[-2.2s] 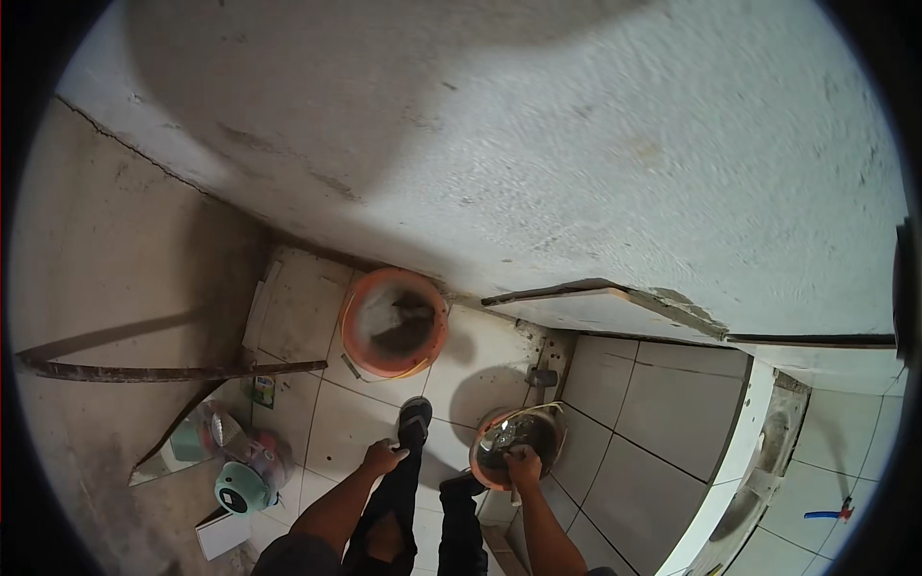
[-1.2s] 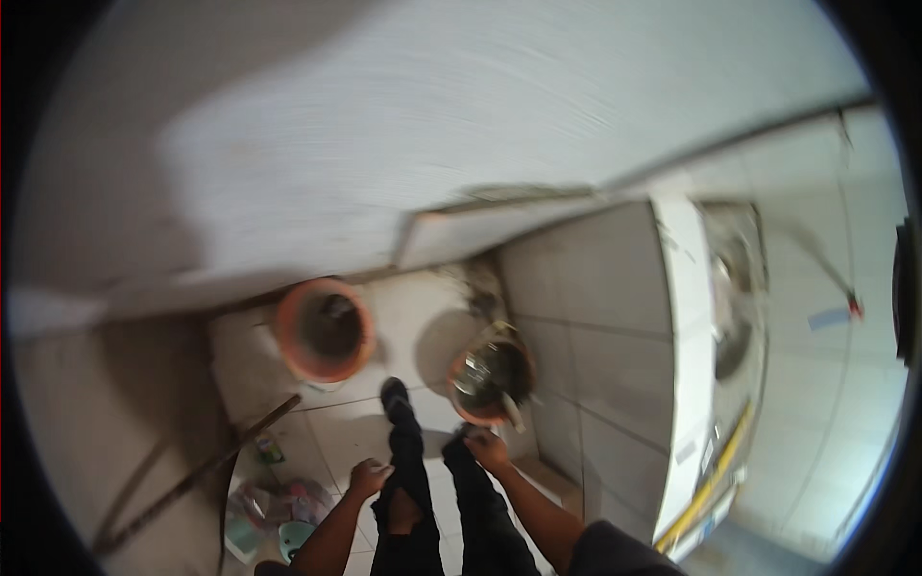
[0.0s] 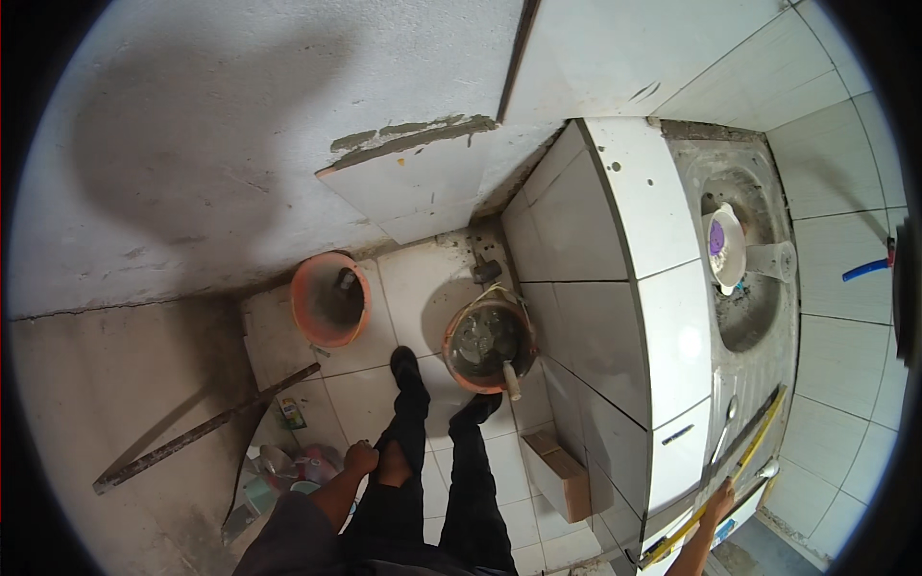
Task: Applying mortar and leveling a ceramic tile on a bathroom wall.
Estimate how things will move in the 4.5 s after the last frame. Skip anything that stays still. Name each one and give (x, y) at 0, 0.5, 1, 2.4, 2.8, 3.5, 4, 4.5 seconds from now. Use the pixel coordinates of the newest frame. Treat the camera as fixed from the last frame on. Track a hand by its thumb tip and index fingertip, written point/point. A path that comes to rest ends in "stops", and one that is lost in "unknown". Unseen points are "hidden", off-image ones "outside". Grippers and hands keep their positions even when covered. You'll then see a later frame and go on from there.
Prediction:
yellow spirit level: (730, 481) (723, 477) (751, 485) (427, 211) (427, 210) (427, 212) (430, 212) (355, 248)
narrow white ceramic tile: (426, 225) (426, 225) (426, 225) (426, 212) (433, 210) (441, 211) (426, 212) (428, 217)
left hand: (374, 450)/(369, 447) (384, 447)/(379, 440) (380, 434)/(377, 430) (424, 244)/(426, 247) (432, 239)/(425, 236) (430, 236)/(425, 235) (422, 246)/(412, 244) (368, 263)/(360, 251)
right hand: (730, 479)/(719, 485) (714, 468)/(729, 480) (737, 489)/(735, 490) (428, 228)/(435, 220) (430, 225)/(440, 216) (434, 225)/(441, 219) (432, 223)/(442, 218) (376, 275)/(378, 261)

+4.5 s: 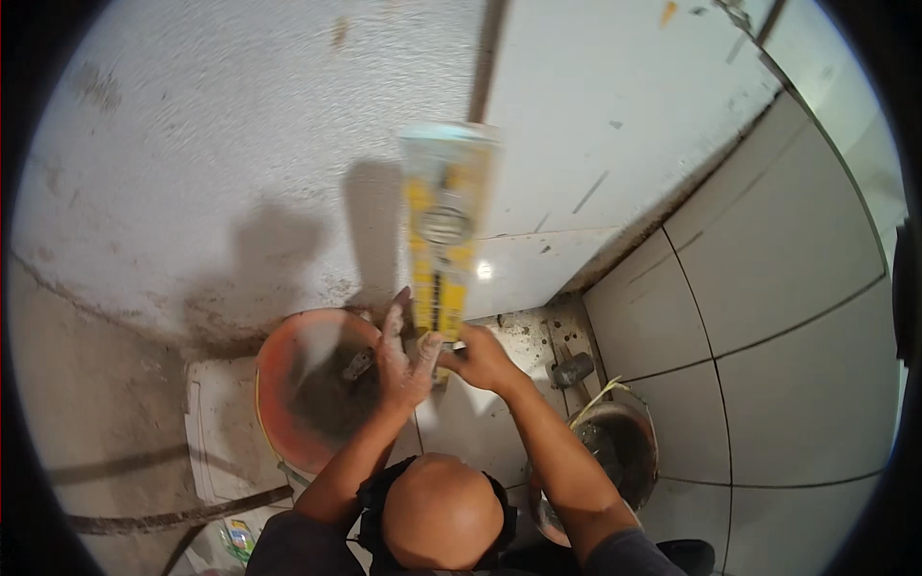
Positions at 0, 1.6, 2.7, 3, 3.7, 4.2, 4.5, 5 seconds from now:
yellow spirit level: (441, 266) (346, 245) stops
rubber mallet with wooden handle: (573, 373) (573, 373) (579, 382) (587, 386) (567, 331) (568, 323) stops
narrow white ceramic tile: (521, 272) (521, 272) (514, 290) (517, 294) (527, 288) (530, 288) (530, 292) (536, 292)
left hand: (431, 328)/(415, 304) (483, 349)/(477, 344) (481, 318)/(475, 320) (482, 322)/(479, 324) (490, 319)/(485, 318) (491, 319)/(488, 320) (489, 321)/(484, 321) (496, 317)/(489, 316)
right hand: (432, 358)/(436, 336) (523, 343)/(539, 334) (580, 389)/(591, 376) (582, 410)/(593, 409) (558, 334)/(566, 333) (564, 327)/(568, 328) stops

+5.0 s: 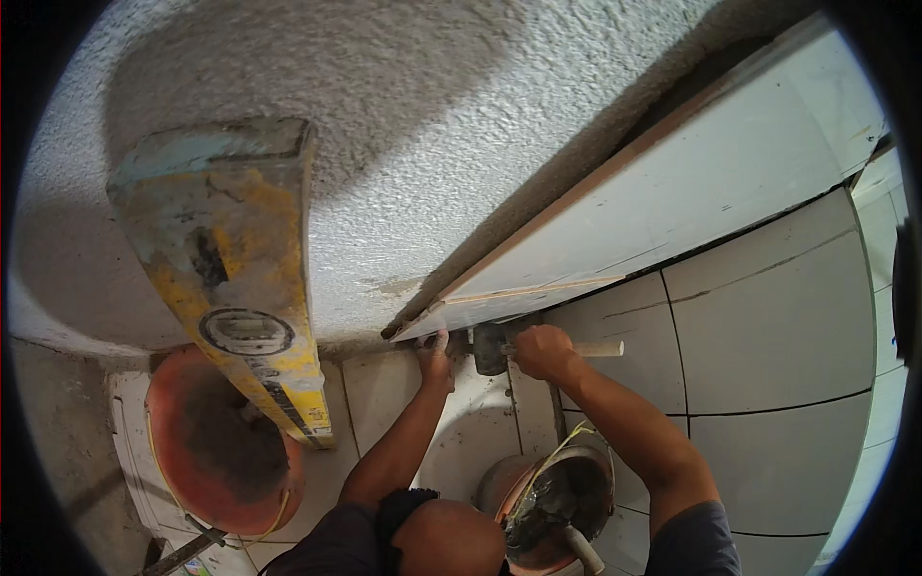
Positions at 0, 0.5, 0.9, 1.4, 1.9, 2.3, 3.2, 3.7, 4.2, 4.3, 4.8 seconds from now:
rubber mallet with wooden handle: (526, 348) (535, 348) (541, 343) (535, 346) (534, 345) (536, 351) (543, 353) (545, 355) (553, 367) (549, 360) (557, 419)
right hand: (519, 356)/(527, 354) (532, 353)/(535, 353) (544, 346)/(546, 347) (540, 343)/(541, 342) (536, 342)/(542, 339) (540, 350)/(543, 347) (541, 354)/(551, 349) (546, 356)/(552, 347) (549, 365)/(555, 354) (553, 363)/(557, 353) (519, 383)/(530, 368)

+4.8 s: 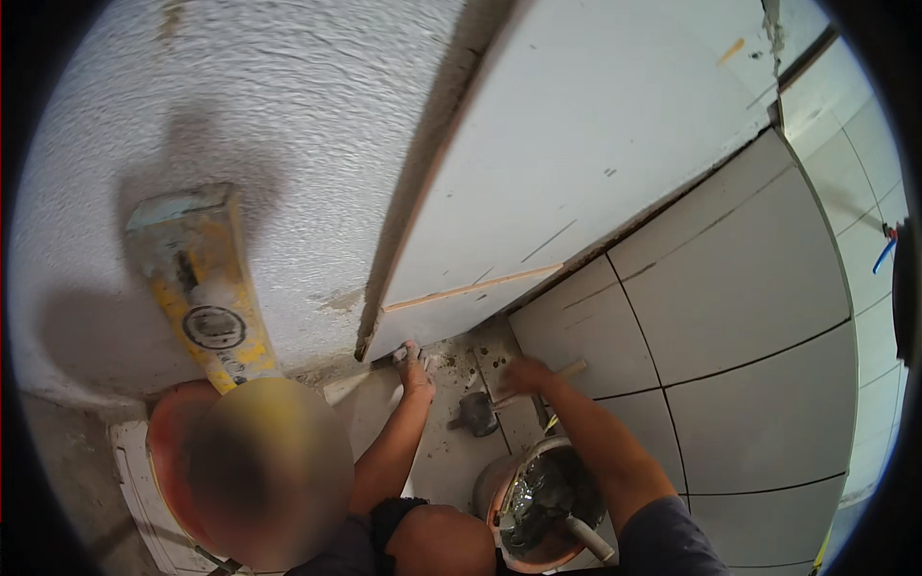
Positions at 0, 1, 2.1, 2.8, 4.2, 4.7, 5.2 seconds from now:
rubber mallet with wooden handle: (504, 400) (504, 400) (504, 400) (504, 400) (504, 400) (484, 375) (537, 366)
narrow white ceramic tile: (447, 315) (428, 309) (420, 312) (428, 320) (428, 317) stops
left hand: (403, 341)/(399, 345) (381, 343)/(393, 344) (392, 336)/(389, 339) (396, 339)/(388, 345) (408, 340)/(397, 349) (398, 340)/(397, 341) (396, 339)/(396, 344)
right hand: (491, 385)/(499, 369) (464, 290)/(539, 278) (447, 293)/(532, 274) (425, 302)/(520, 280) (443, 310)/(520, 287) (487, 378)/(489, 376) (508, 373)/(512, 367)

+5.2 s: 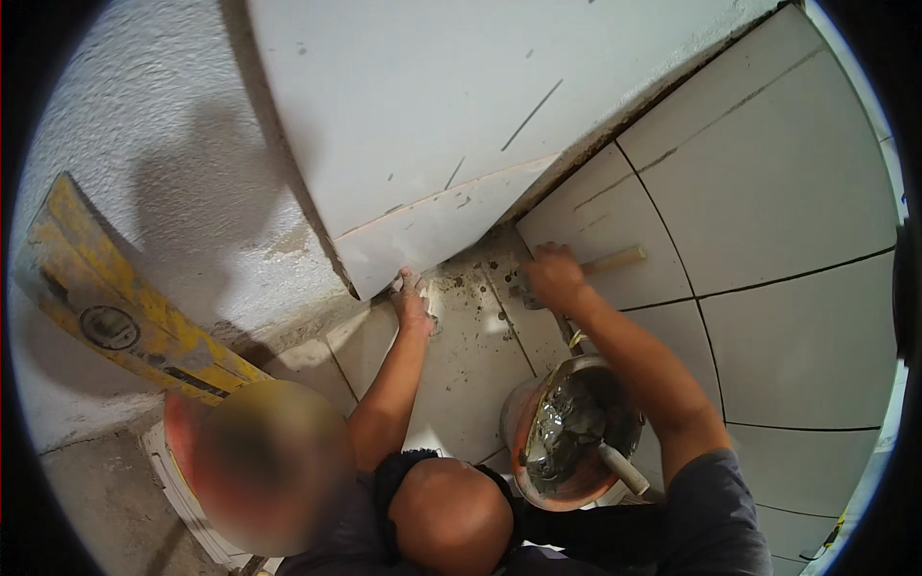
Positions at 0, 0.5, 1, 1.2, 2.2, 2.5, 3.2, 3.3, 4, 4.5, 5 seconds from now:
narrow white ceramic tile: (429, 232) (424, 236) (425, 247) (429, 248) (426, 232) (435, 233) (399, 218) (413, 212) (411, 215) (409, 223) (444, 229)
small grey stone chip: (445, 315) (454, 303) (444, 274) (436, 275) (444, 274) (444, 274) hidden hidden hidden hidden hidden
left hand: (401, 266)/(404, 271) (402, 268)/(405, 271) (397, 273)/(402, 274) (398, 273)/(403, 274) (397, 270)/(402, 273) (403, 266)/(408, 268) (390, 265)/(402, 268) (384, 263)/(401, 264) (371, 263)/(393, 272) (378, 266)/(396, 269) (365, 247)/(332, 240)
right hand: (528, 288)/(532, 280) (447, 318)/(457, 307) (441, 287)/(448, 267) (433, 288)/(438, 270) (456, 262)/(478, 249) (463, 268)/(476, 260) (537, 191)/(548, 182) (551, 163)/(559, 153) (526, 158)/(550, 141) (528, 157)/(550, 145) (540, 156)/(561, 153)

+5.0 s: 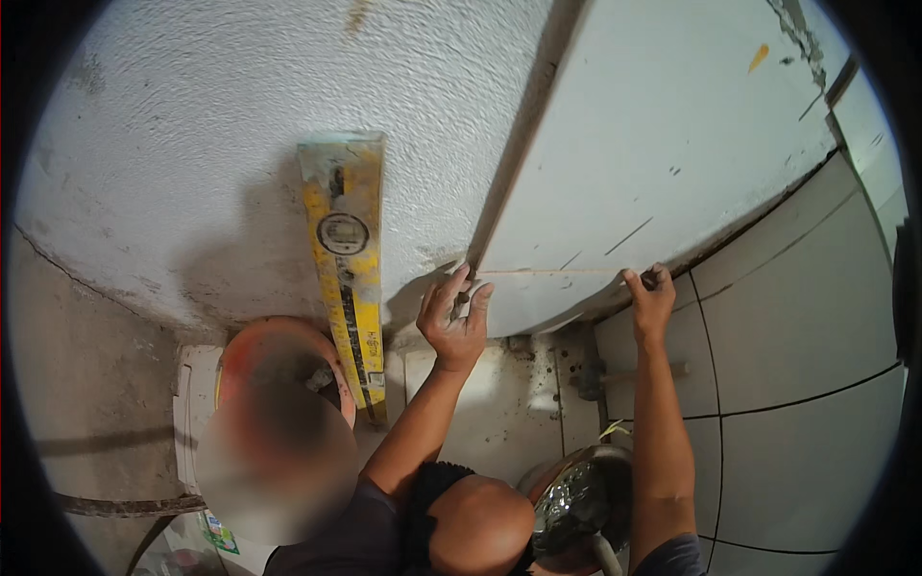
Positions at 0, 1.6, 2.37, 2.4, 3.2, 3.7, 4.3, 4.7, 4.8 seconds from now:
narrow white ceramic tile: (542, 300) (511, 298) (528, 314) stops
left hand: (485, 289)/(465, 274) (488, 336)/(480, 336) (499, 336)/(486, 330) (500, 335)/(486, 329) (499, 333)/(486, 329) (494, 332)/(481, 328) stops
right hand: (626, 268)/(642, 271) (540, 298)/(605, 286) (520, 290)/(612, 284) (523, 290)/(614, 285) (517, 288)/(606, 279) (525, 291)/(603, 282) (508, 351)/(524, 347) stops

